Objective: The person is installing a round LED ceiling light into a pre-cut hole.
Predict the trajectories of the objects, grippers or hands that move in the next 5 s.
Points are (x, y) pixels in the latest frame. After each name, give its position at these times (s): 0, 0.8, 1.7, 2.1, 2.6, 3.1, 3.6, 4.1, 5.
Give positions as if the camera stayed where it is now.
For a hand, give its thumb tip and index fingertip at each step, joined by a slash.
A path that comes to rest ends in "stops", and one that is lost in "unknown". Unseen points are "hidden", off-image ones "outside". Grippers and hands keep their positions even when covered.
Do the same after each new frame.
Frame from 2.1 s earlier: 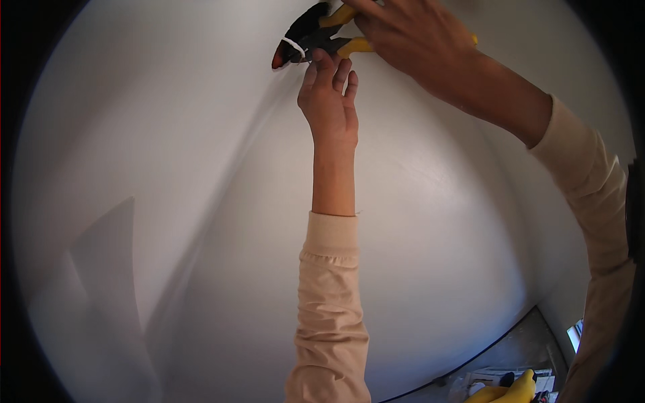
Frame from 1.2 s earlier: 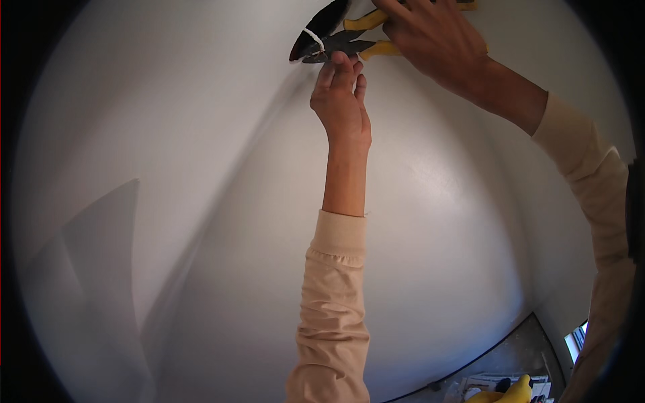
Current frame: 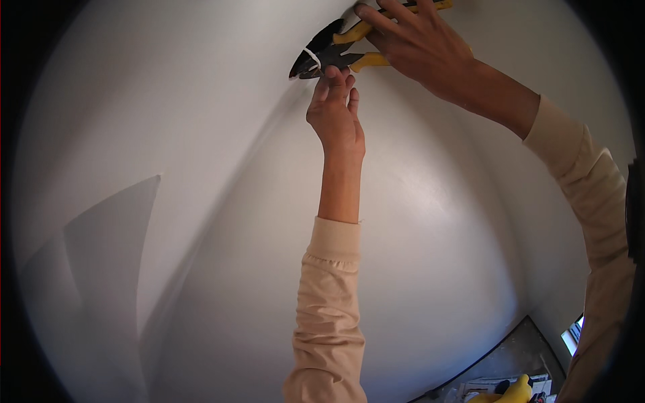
yellow-handled pliers: (357, 48) (402, 53) (406, 68) (360, 42) (363, 45) (420, 67) (412, 118) (441, 129) (466, 140)
white electrical cable: (313, 55) (309, 50) (312, 57) (316, 49) (313, 52) (302, 59) (380, 100) stops
left hand: (336, 70)/(334, 66) (299, 56)/(310, 63) (342, 70)/(339, 72) (334, 59)/(337, 54) (334, 61)/(340, 58) (304, 60)/(310, 58) (332, 78)/(328, 67) (328, 16)/(308, 15) (372, 13)/(363, 19)
right hand: (390, 46)/(390, 37) (455, 72)/(430, 47) (454, 90)/(441, 71) (401, 44)/(394, 29) (396, 48)/(392, 36) (462, 83)/(453, 65) (429, 144)/(438, 139) (452, 156)/(457, 155) (478, 170)/(475, 169)

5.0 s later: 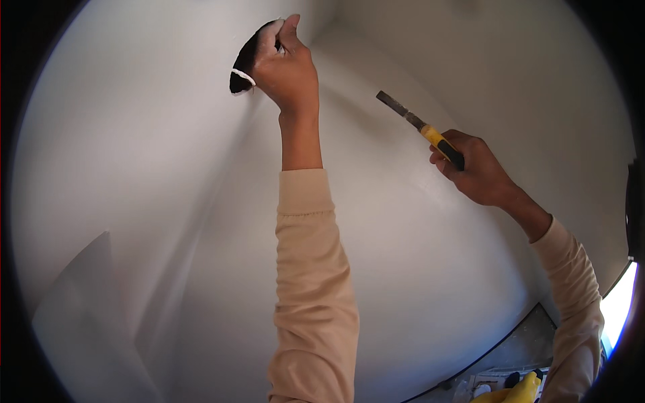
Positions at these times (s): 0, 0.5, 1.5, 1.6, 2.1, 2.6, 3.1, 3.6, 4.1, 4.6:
yellow-handled pliers: (426, 131) (365, 133) (334, 152) (333, 151) (349, 141) (372, 153) (350, 95) (353, 86) (357, 90) (387, 86)
white electrical cable: (244, 76) (244, 76) (244, 76) (244, 76) (244, 76) (244, 76) (298, 90) (309, 83) (307, 78) (297, 85)
left hand: (294, 19)/(290, 27) (348, 174)/(321, 157) (380, 217)/(313, 173) (376, 217)/(310, 172) (384, 206)/(326, 157) (382, 216)/(361, 199) (329, 113)/(326, 105) (334, 107)/(332, 103) (330, 108)/(327, 100) (302, 114)/(307, 111)
right hand: (443, 163)/(440, 161) (381, 185)/(353, 164) (346, 182)/(310, 165) (342, 179)/(316, 164) (350, 157)/(338, 141) (407, 172)/(392, 161) (378, 86)/(378, 74) (382, 77)/(383, 69) (380, 87)/(386, 82) (418, 91)/(415, 79)

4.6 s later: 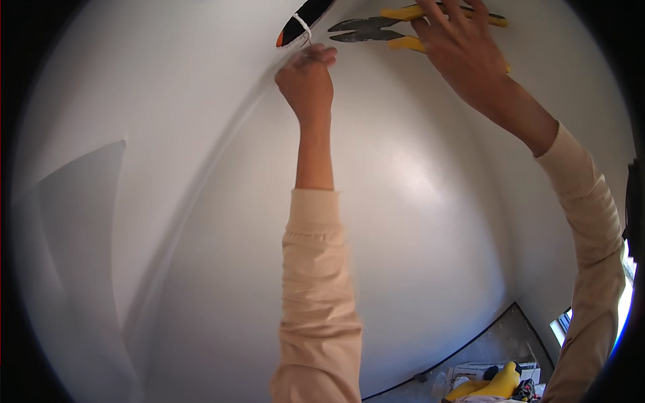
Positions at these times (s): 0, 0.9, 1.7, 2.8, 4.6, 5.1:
yellow-handled pliers: (401, 28) (359, 22) (359, 19) (455, 113) (457, 162) (463, 159)
white electrical cable: (303, 24) (316, 24) (319, 19) (278, 40) hidden hidden
left hand: (303, 42)/(310, 44) (327, 37)/(332, 37) (331, 36)/(332, 33) (303, 50)/(300, 48) (391, 120)/(378, 83) (375, 93)/(367, 74)
right hand: (434, 39)/(433, 27) (397, 22)/(391, 10) (394, 16)/(388, 3) (486, 146)/(480, 134) (457, 187)/(446, 170) (470, 185)/(460, 159)

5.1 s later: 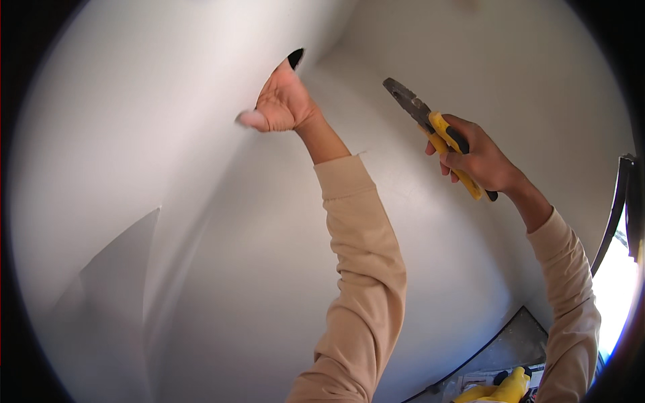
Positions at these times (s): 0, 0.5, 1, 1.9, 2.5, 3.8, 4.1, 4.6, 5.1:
yellow-handled pliers: (436, 129) (450, 130) (432, 149) (398, 132) (396, 92) (532, 163) (518, 258) (479, 334) (435, 329)
white electrical cable: hidden (300, 54) hidden hidden hidden (508, 53) (508, 53) (475, 52) hidden
left hand: (303, 59)/(296, 43) (285, 49)/(279, 36) (237, 42)/(234, 34) (269, 67)/(250, 65) (353, 139)/(348, 128) (568, 227)/(533, 204) (507, 247)/(506, 241) (468, 325)/(468, 326) (424, 322)/(424, 322)
right hand: (450, 160)/(435, 131) (458, 163)/(440, 134) (455, 189)/(431, 169) (411, 146)/(386, 136) (410, 118)/(394, 120) (541, 192)/(533, 157) (544, 205)/(538, 201) (471, 45)/(475, 47) (360, 39)/(355, 37)

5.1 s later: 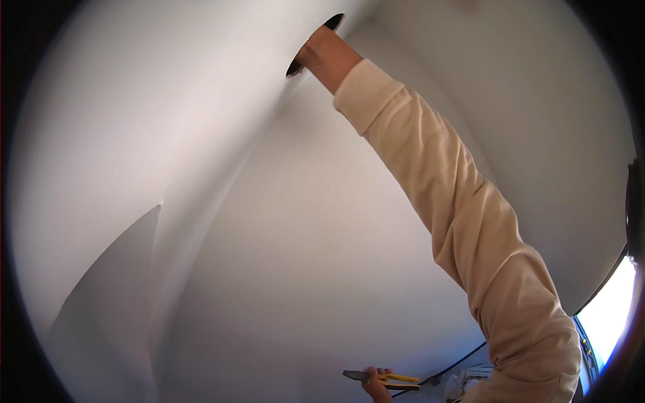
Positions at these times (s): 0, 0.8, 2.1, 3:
yellow-handled pliers: (380, 379) (364, 392) (583, 318) (605, 266)
left hand: (370, 370)/(370, 370) (361, 381)/(365, 384) unknown
right hand: (258, 13)/(251, 11) (224, 189)/(219, 190) (572, 328)/(552, 336) (572, 326)/(547, 293)

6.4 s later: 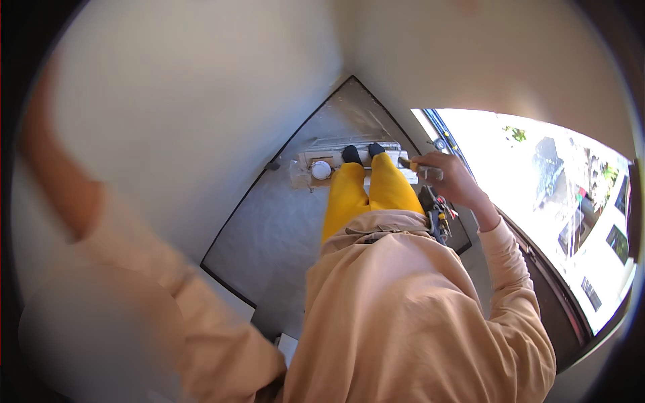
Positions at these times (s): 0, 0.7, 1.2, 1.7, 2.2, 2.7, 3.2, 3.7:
yellow-handled pliers: (419, 168) (464, 164) (416, 177) (312, 248) (325, 244) (326, 242) (325, 256) (329, 253)
right hand: (427, 177)/(419, 160) (466, 175)/(467, 160) (421, 191)/(418, 177) (320, 251)/(309, 245) (332, 252)/(323, 239) (333, 244)/(322, 243) (332, 252)/(321, 252) (335, 249)/(324, 251)

